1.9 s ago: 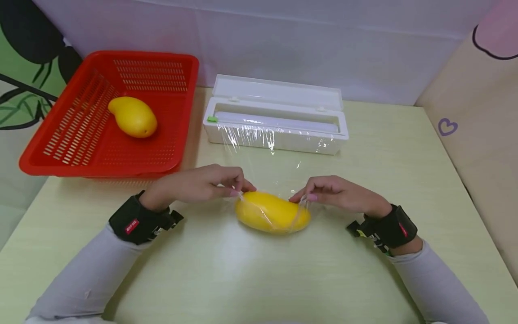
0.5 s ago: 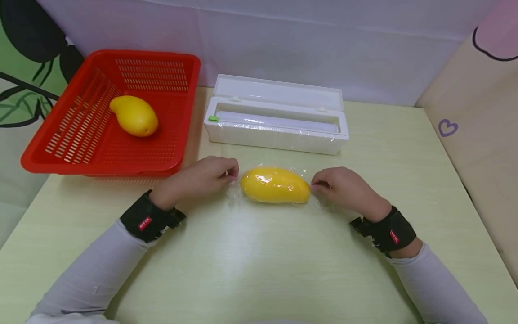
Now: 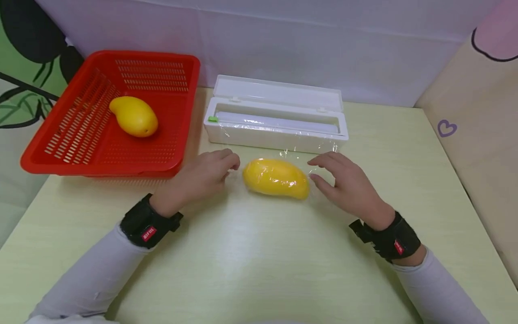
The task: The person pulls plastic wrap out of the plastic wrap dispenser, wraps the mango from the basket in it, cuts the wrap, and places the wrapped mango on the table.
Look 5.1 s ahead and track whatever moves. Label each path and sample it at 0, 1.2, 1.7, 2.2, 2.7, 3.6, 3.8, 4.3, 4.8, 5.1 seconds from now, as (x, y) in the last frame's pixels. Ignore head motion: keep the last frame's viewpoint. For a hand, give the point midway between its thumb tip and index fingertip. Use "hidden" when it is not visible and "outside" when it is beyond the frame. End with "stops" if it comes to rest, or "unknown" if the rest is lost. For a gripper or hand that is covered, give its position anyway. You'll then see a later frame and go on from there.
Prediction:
yellow mango: (276, 178) (279, 166) (281, 158) (283, 150) (284, 146) (281, 148) stops
clear plastic wrap sheet: (276, 169) (279, 159) (280, 152) (281, 145) (281, 142) (279, 144) stops
left hand: (227, 175) (258, 163) (259, 156) (261, 150) (258, 146) stops
right hand: (302, 171) (282, 171) (286, 162) (289, 153) (292, 148) stops

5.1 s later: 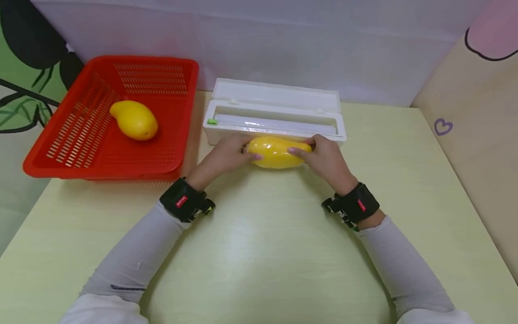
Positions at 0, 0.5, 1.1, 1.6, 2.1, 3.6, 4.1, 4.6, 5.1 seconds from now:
yellow mango: (278, 152) (278, 153) (279, 152) (280, 152) (287, 152) (289, 157) (289, 157) (288, 161) (287, 162)
left hand: (255, 150) (254, 151) (228, 124) (221, 123) (221, 127) (220, 131) stops

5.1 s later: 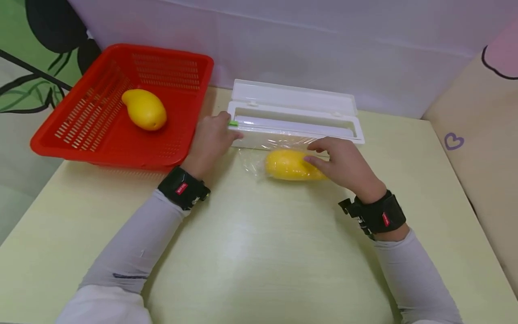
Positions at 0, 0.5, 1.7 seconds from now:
clear plastic wrap sheet: (289, 157) (278, 160) (278, 160)
right hand: (298, 155) (275, 136) (230, 128)

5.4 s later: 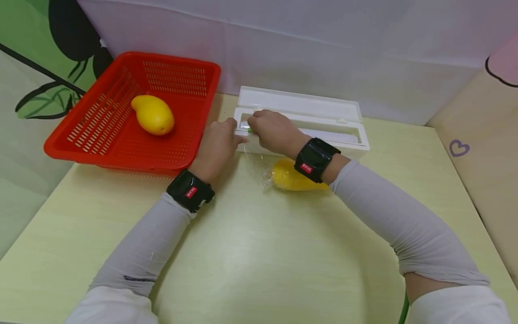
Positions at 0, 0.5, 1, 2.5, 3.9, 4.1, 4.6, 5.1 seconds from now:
green slide cutter: (251, 131) (261, 130) (266, 131) (296, 134) (304, 135) (304, 135) (307, 135) (321, 137)
right hand: (251, 133) (260, 134) (263, 135) (291, 138) (300, 139) (301, 139) (304, 139) (317, 140)

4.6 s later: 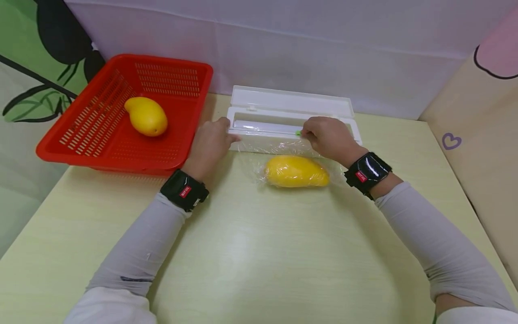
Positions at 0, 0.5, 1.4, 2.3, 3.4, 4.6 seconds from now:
green slide cutter: (299, 133) (312, 135) (327, 134) (330, 135) (340, 135) (349, 136)
right hand: (296, 137) (308, 138) (323, 137) (326, 137) (337, 137) (347, 138)

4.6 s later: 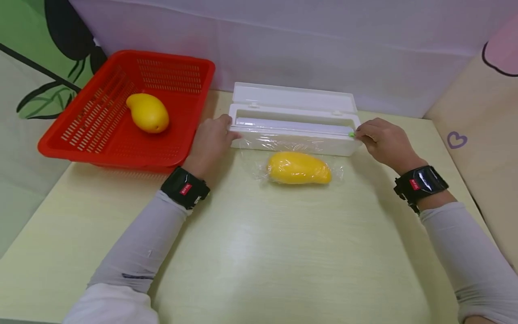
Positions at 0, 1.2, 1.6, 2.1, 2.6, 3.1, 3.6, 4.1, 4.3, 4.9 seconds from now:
yellow mango: (299, 168) (299, 168) (299, 168) (299, 168) (299, 168) (299, 168) (304, 178) (304, 178) (308, 171) (308, 162)
clear plastic wrap sheet: (293, 157) (293, 157) (293, 157) (293, 157) (296, 163) (298, 169) (302, 172) (302, 171) (304, 168) (303, 161)
green slide cutter: (352, 134) (360, 135) stops
left hand: (230, 130) (230, 130) (230, 132) (236, 131) (250, 142) (271, 156) (276, 177) (281, 172) (281, 168) (282, 156)
right hand: (350, 136) (358, 137) (354, 138) (335, 132) (325, 146) (317, 156) (317, 159) (313, 157) (310, 151) (310, 146)

